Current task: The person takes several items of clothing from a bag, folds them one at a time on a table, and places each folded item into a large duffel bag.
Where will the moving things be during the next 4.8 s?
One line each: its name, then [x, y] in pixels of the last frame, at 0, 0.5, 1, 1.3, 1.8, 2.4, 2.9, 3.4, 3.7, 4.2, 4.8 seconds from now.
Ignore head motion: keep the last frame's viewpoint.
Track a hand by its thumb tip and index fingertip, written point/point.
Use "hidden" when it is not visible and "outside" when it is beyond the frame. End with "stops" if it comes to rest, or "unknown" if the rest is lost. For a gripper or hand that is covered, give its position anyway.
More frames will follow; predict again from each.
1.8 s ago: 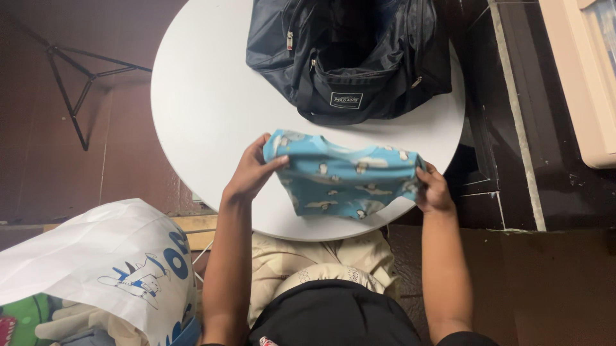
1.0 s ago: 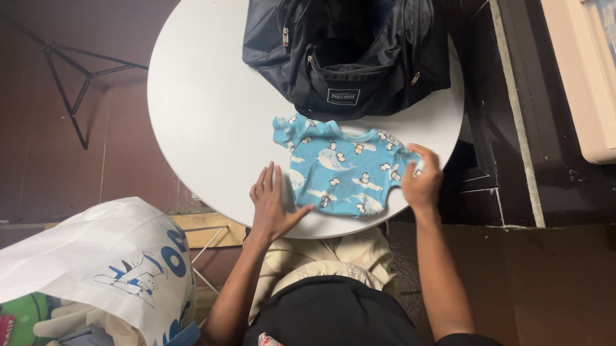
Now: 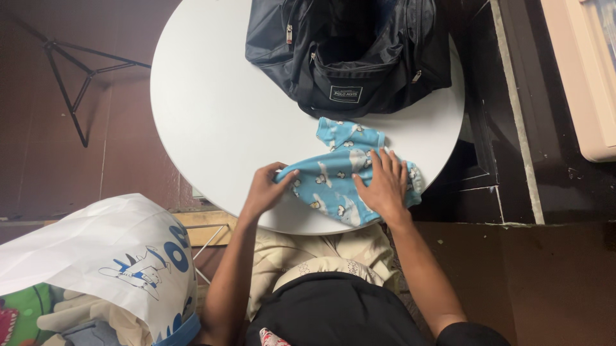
light blue penguin-print baby shirt: [348, 175] [342, 180] [341, 161] [342, 157] [346, 154] [337, 167] [337, 165] [334, 161] [329, 157] [322, 163] [319, 164]
left hand: [296, 174]/[294, 175] [285, 161]/[282, 150] [282, 128]/[251, 103] [294, 158]/[256, 136] [287, 163]/[283, 146] [281, 180]/[259, 168] [275, 180]/[267, 165] [271, 170]/[256, 161] [257, 171]/[247, 151] [305, 185]/[284, 150] [309, 187]/[299, 151]
right hand: [356, 177]/[373, 149] [345, 150]/[350, 128] [359, 131]/[383, 112] [360, 124]/[385, 105] [314, 171]/[314, 145] [308, 193]/[311, 157] [281, 139]/[270, 135] [277, 127]/[275, 126] [285, 114]/[276, 102] [350, 149]/[356, 123] [360, 156]/[356, 138]

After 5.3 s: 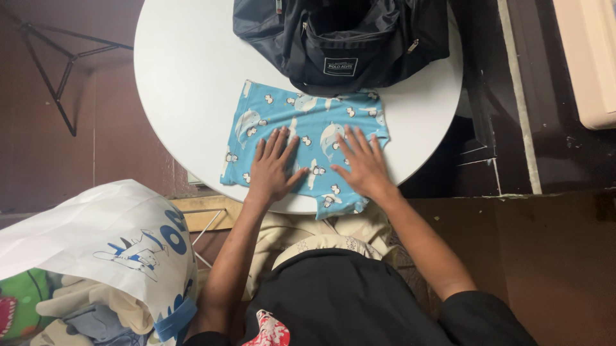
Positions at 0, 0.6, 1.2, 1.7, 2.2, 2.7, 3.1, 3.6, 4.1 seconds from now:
light blue penguin-print baby shirt: [308, 144] [305, 160] [309, 168] [318, 193] [309, 178] [313, 173] [311, 166] [312, 160] [312, 157]
left hand: [306, 169]/[295, 135] [269, 214]/[271, 173] [261, 185]/[256, 188] [270, 195]/[269, 169] [264, 146]/[259, 130] [287, 159]/[278, 147] [288, 158]/[268, 127] [283, 147]/[269, 113] [293, 151]/[290, 118]
right hand: [332, 165]/[338, 134] [365, 229]/[346, 198] [370, 185]/[362, 195] [381, 144]/[363, 147] [368, 146]/[368, 143] [363, 125]/[373, 134] [350, 128]/[356, 108] [331, 137]/[343, 102] [329, 125]/[351, 100]

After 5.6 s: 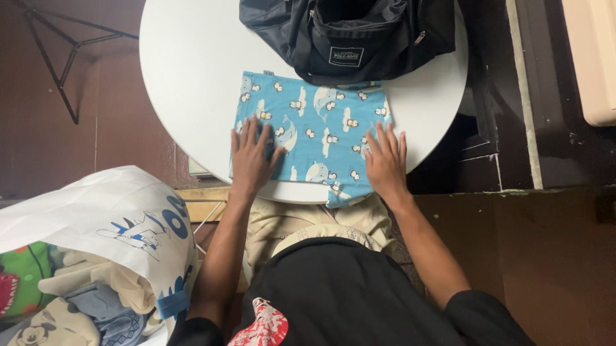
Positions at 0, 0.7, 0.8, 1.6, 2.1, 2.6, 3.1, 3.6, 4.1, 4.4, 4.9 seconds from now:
light blue penguin-print baby shirt: [313, 133] [310, 131] [309, 131] [317, 140] [313, 139] [316, 136] [310, 139] [318, 133] [320, 142] [319, 151] [319, 152]
left hand: [283, 148]/[266, 122] [281, 181]/[275, 150] [280, 185]/[274, 151] [253, 173]/[257, 160] [254, 152]/[249, 145] [259, 148]/[243, 132] [291, 169]/[277, 138] [294, 130]/[296, 106] [274, 112]/[281, 94] [270, 128]/[276, 120] [301, 136]/[301, 114]
right hand: [361, 154]/[368, 132] [346, 205]/[337, 188] [350, 197]/[342, 189] [371, 194]/[361, 173] [368, 140]/[368, 132] [361, 145]/[360, 130] [334, 171]/[348, 138] [357, 117]/[360, 97] [359, 101]/[360, 91] [370, 128]/[370, 121] [344, 144]/[344, 132]

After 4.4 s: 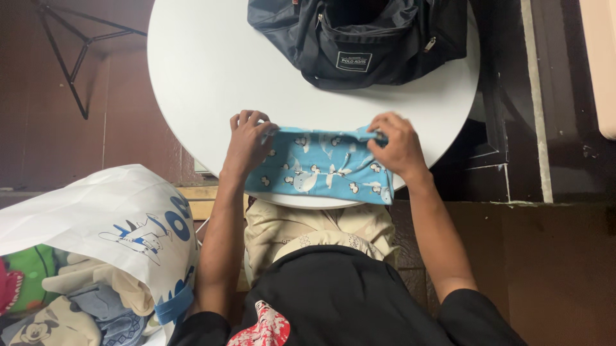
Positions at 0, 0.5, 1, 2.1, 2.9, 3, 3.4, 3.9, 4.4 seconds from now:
light blue penguin-print baby shirt: [320, 163] [320, 164] [315, 163] [332, 156] [303, 152] [310, 152] [335, 142] [343, 146] [346, 152]
left hand: [269, 138]/[276, 131] [301, 149]/[302, 126] [302, 159]/[296, 128] [271, 172]/[251, 152] [236, 141]/[224, 127] [259, 143]/[243, 123] [350, 169]/[352, 158] [367, 187]/[368, 176] [357, 168]/[354, 160]
right hand: [371, 141]/[372, 134] [345, 156]/[345, 144] [328, 165]/[339, 130] [275, 142]/[257, 131] [279, 107]/[270, 98] [297, 103]/[279, 81] [368, 121]/[353, 118] [382, 135]/[372, 132] [388, 133]/[375, 125]

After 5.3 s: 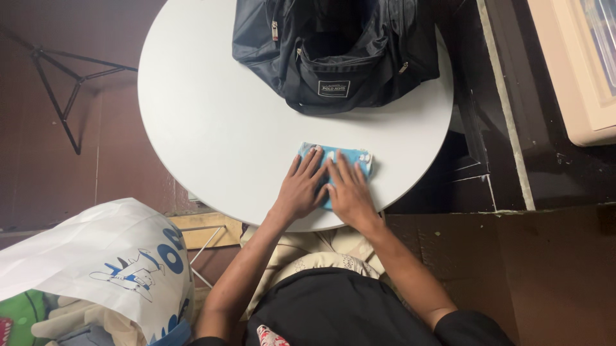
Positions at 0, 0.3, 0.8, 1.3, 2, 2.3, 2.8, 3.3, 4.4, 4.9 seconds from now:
light blue penguin-print baby shirt: [333, 176] [334, 175] [332, 179] [317, 145] [331, 184] [339, 187] [349, 184] [346, 180] outside outside
left hand: [326, 185]/[327, 156] [325, 187]/[322, 155] [314, 161]/[307, 149] [297, 148]/[291, 137] [331, 234]/[335, 222] [331, 202]/[336, 188] [325, 185]/[322, 165] [327, 177]/[306, 147] outside outside
right hand: [326, 185]/[330, 157] [335, 197]/[343, 162] [364, 169]/[369, 150] [364, 136]/[362, 124] [378, 195]/[373, 184] [334, 203]/[343, 178] [353, 204]/[374, 179] [360, 187]/[365, 170] outside outside

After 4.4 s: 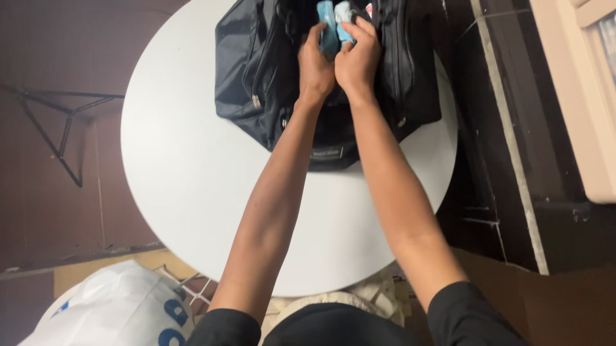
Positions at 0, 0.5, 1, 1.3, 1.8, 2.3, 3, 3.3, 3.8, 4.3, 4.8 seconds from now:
light blue penguin-print baby shirt: [335, 25] [322, 10] [318, 17] [315, 21] [310, 29] stops
black duffel bag: [327, 75] [327, 75] [327, 75] [327, 75] [324, 78] [316, 75] [320, 86] [320, 83] [330, 89] [321, 87] [321, 81]
left hand: [325, 53]/[321, 21] [305, 44]/[283, 21] [312, 47]/[306, 25] [309, 52]/[304, 28] [284, 49]/[260, 8] [293, 94]/[291, 81] [201, 38]/outside [214, 26]/outside outside [281, 31]/outside [353, 150]/[306, 149]
right hand: [346, 40]/[340, 22] [341, 39]/[346, 17] [333, 25]/[330, 14] [311, 56]/[316, 29] [354, 58]/outside [323, 79]/[319, 58] [291, 70]/[293, 52] [293, 71]/[297, 61] [347, 20]/[352, 21] [367, 53]/[361, 36] [364, 31]/[361, 19]

